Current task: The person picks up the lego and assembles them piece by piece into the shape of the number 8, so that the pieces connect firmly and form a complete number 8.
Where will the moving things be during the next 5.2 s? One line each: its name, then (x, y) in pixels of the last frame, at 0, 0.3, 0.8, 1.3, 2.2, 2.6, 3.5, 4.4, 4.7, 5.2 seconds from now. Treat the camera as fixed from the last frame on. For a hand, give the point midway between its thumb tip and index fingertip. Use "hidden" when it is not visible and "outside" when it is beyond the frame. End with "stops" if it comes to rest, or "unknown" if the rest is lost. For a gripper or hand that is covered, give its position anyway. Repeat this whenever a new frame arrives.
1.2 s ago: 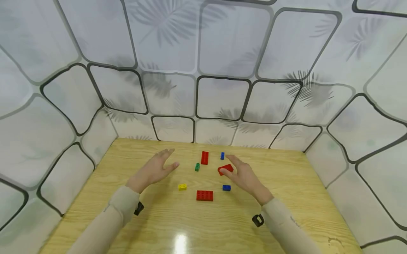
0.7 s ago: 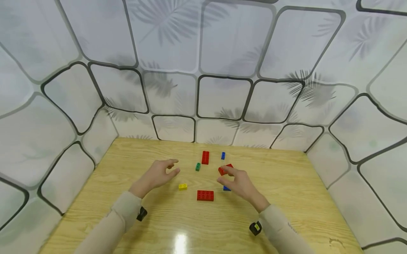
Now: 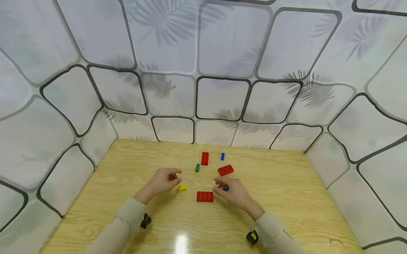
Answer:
small yellow lego brick: (183, 188) (183, 188) (183, 188) (183, 188) (184, 188) (184, 188) (184, 189) (188, 189) (190, 189) (194, 189)
left hand: (181, 176) (182, 178) (182, 181) (183, 183) (184, 187) (183, 189) (185, 190) (189, 190) (192, 191) (196, 192)
right hand: (214, 184) (213, 185) (210, 192) (209, 195) stops

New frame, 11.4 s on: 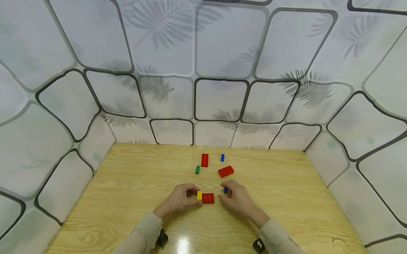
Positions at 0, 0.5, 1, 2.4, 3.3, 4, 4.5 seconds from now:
small blue lego brick: (226, 190) (226, 190) (227, 190) (225, 189) (220, 191) (216, 194) (213, 195)
right hand: (219, 190) (225, 188) (227, 191) (224, 190) (219, 192) (214, 196) (212, 196)

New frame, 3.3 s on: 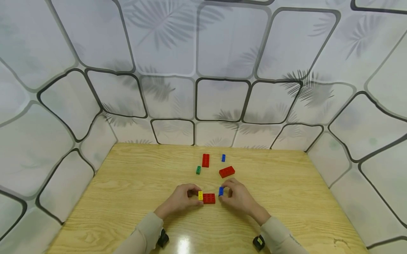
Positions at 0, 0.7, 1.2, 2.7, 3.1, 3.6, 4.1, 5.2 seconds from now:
small blue lego brick: (221, 191) (217, 194) (214, 195) stops
right hand: (220, 192) (215, 196) (213, 197) (212, 197) (212, 198) (212, 198) (211, 199) (226, 187)

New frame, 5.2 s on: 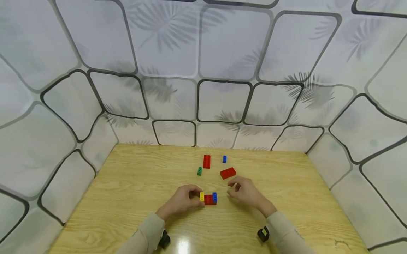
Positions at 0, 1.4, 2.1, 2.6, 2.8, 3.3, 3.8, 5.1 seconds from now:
large red lego brick: (228, 173) (228, 173) (228, 173) (228, 173) (227, 172) (227, 173) (227, 174) (222, 181)
right hand: (228, 188) (234, 172) (232, 171) (232, 171) (231, 172) (231, 173) (230, 175) (226, 183)

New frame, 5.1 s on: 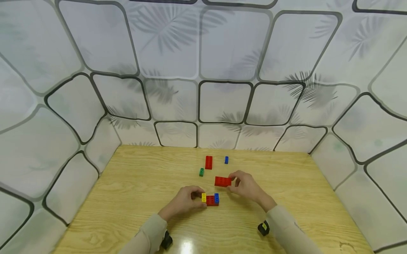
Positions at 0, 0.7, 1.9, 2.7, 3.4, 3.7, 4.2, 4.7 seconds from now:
large red lego brick: (223, 181) (217, 188) (211, 194) stops
right hand: (227, 184) (222, 190) (215, 197) stops

